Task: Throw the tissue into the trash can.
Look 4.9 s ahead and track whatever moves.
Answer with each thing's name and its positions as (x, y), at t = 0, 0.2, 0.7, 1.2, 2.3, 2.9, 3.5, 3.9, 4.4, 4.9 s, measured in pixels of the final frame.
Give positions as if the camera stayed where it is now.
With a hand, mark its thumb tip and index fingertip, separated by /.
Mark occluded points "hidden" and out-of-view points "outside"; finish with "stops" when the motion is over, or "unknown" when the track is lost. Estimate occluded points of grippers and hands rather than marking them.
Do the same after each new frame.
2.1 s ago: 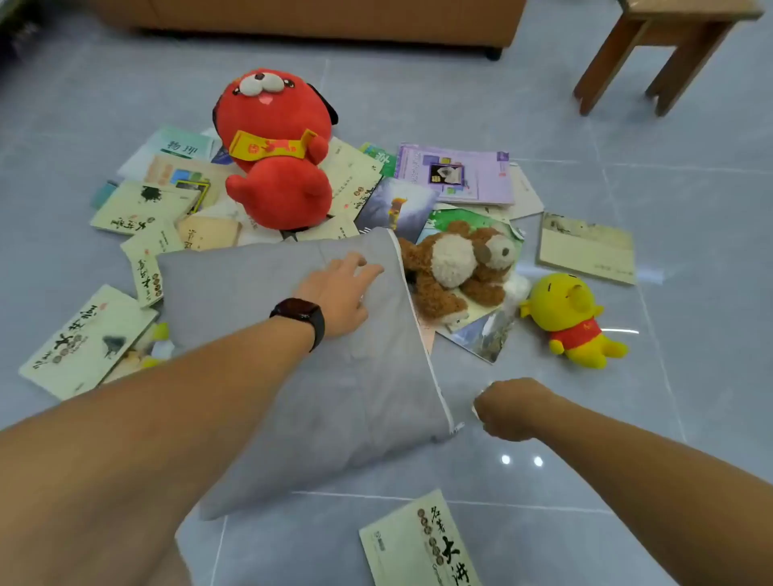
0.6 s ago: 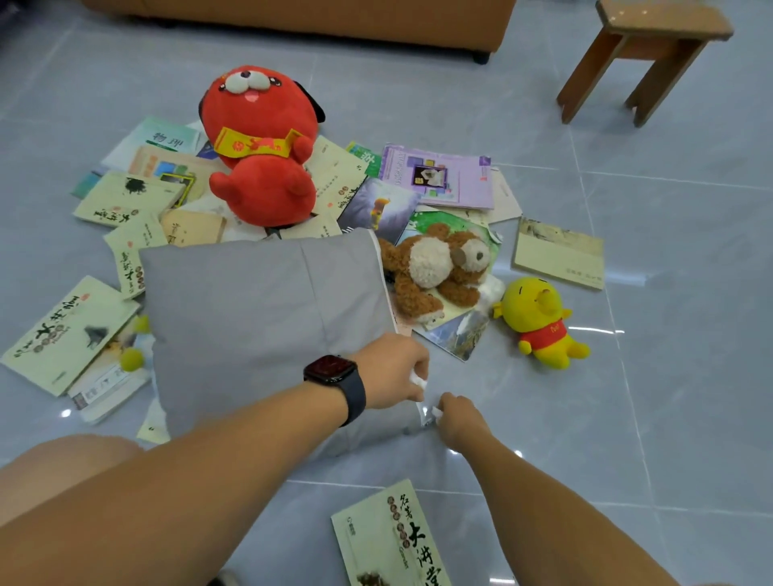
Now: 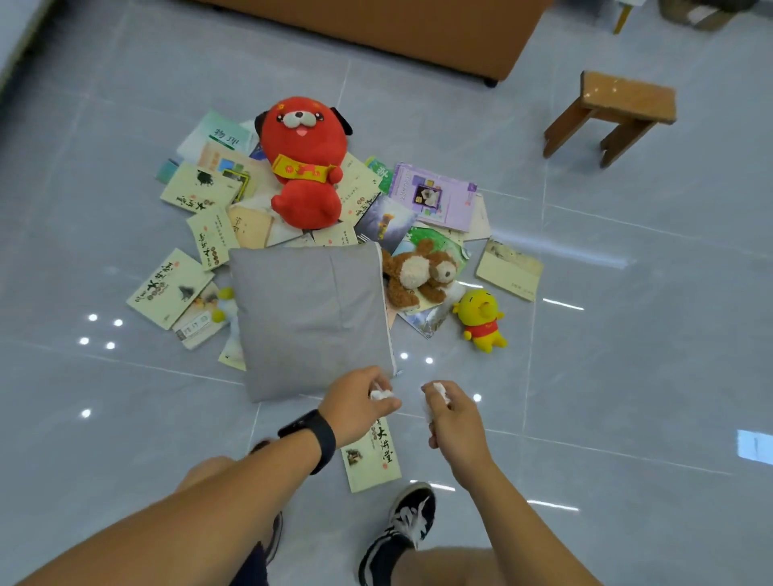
small crumpled white tissue: (382, 394) (435, 413) outside outside outside outside outside outside outside outside
crumpled white tissue: (440, 391) (485, 397) outside outside outside outside outside outside outside outside
left hand: (399, 401)/(388, 393) (476, 421)/(451, 423) outside outside outside outside outside outside outside outside
right hand: (429, 391)/(422, 394) (488, 391)/(487, 419) unknown

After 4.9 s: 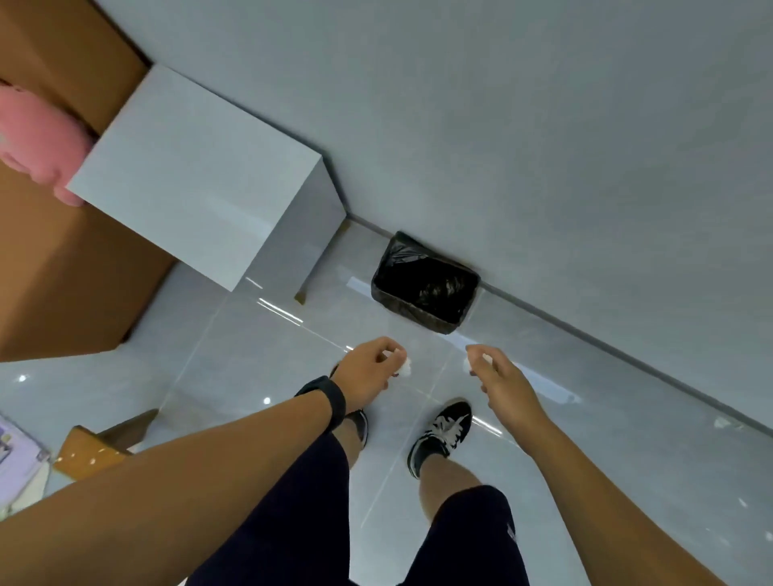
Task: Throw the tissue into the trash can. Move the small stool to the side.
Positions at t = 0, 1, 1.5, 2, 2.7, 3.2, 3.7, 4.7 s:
small crumpled white tissue: (402, 365) (426, 298) (426, 298) hidden hidden hidden hidden hidden
crumpled white tissue: (471, 358) (459, 299) (426, 286) (426, 286) (426, 286) (426, 286) hidden hidden
left hand: (401, 351)/(403, 359) (420, 304)/(424, 279) (422, 314)/(424, 305) (420, 333)/(423, 324) outside/(291, 568) outside outside outside
right hand: (472, 352)/(465, 346) (448, 299)/(451, 290) (443, 304)/(449, 284) (423, 322)/(422, 315) (305, 571)/(304, 551) outside outside outside

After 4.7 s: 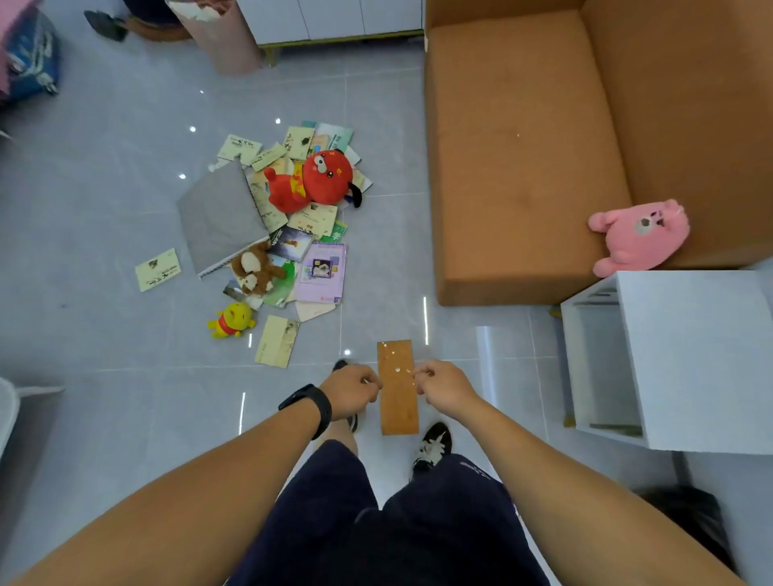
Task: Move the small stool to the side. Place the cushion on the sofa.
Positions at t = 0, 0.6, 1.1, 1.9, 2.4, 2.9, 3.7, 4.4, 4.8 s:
small wooden stool: (397, 387) (397, 387) (399, 390) (457, 377) (453, 369) stops
left hand: (374, 387)/(382, 389) (367, 321)/(369, 327) (382, 360)/(371, 357) (441, 349)/(438, 350) (411, 360)/(411, 365) (343, 317)/(347, 325) (253, 207)/(262, 215) (259, 219)/(258, 220) (267, 229)/(249, 227)
right hand: (421, 375)/(410, 377) (403, 330)/(399, 335) (401, 364)/(411, 371) (462, 354)/(469, 366) (445, 347)/(462, 349) (350, 305)/(355, 300) (260, 197)/(261, 198) (271, 204)/(271, 204) (281, 223)/(283, 222)

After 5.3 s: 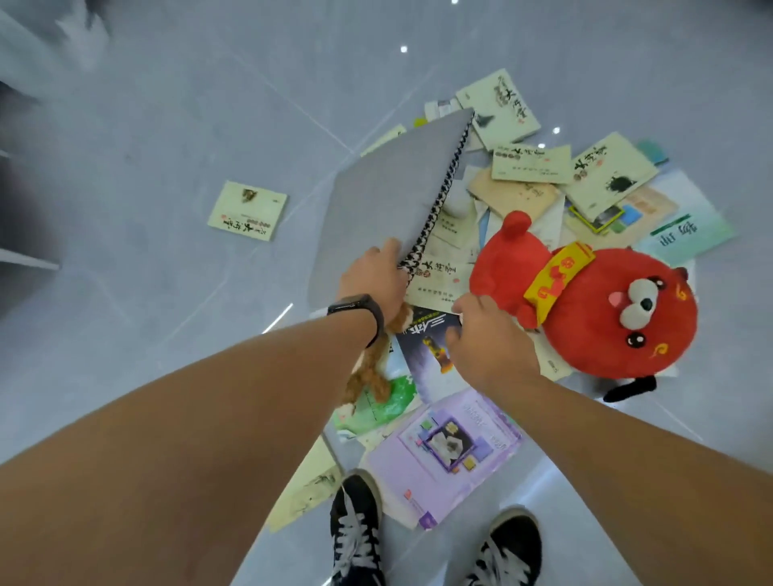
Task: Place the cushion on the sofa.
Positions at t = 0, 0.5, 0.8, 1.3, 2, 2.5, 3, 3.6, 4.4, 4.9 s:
grey and houndstooth cushion: (386, 211) (525, 322) outside hidden hidden hidden hidden hidden hidden hidden
left hand: (396, 267)/(393, 262) (573, 346)/(568, 345) unknown
right hand: (454, 327)/(457, 311) (701, 381)/(722, 180) unknown

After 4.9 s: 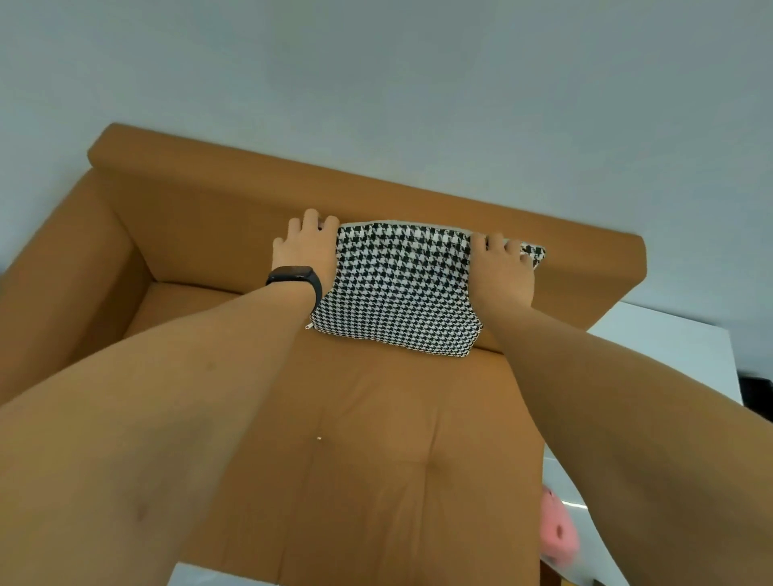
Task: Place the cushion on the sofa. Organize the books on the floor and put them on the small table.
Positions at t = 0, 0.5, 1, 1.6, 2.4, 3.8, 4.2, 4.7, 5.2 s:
left hand: (318, 250)/(329, 227) (310, 232)/(327, 220) (364, 285)/(372, 259) (517, 568)/(522, 558) outside outside outside outside outside
right hand: (488, 279)/(479, 237) (497, 269)/(485, 255) (478, 312)/(471, 279) (556, 573)/(559, 536) outside outside outside outside outside

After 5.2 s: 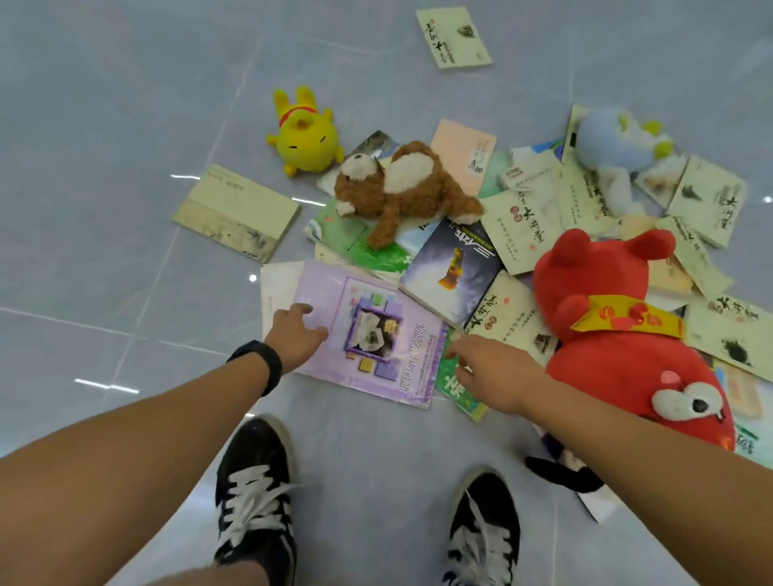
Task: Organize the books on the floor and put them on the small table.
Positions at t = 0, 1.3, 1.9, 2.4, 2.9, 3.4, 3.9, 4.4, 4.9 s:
purple textbook: (368, 332) (371, 349) (379, 394) (404, 433) (393, 396) stops
cream book with round picture: (280, 290) (280, 290) (280, 290) (280, 290) (311, 306) (351, 395) (382, 463) (386, 480) (386, 480)
green textbook: (459, 384) (459, 384) (459, 384) (459, 384) (459, 384) (459, 384) (459, 384) (459, 384) (416, 338)
left hand: (323, 331)/(310, 308) (312, 349)/(309, 332) (307, 396)/(315, 386) (309, 376)/(307, 351) (284, 321)/(287, 323) (396, 447)/(407, 471) (389, 473)/(394, 489) (346, 439)/(347, 416) (342, 399)/(347, 391)
right hand: (456, 365)/(446, 355) (442, 392)/(454, 365) (444, 405)/(436, 396) (464, 380)/(459, 382) (455, 397)/(440, 367) (388, 400)/(376, 413) (402, 494)/(404, 495) (447, 421)/(457, 398) (465, 391)/(468, 395)

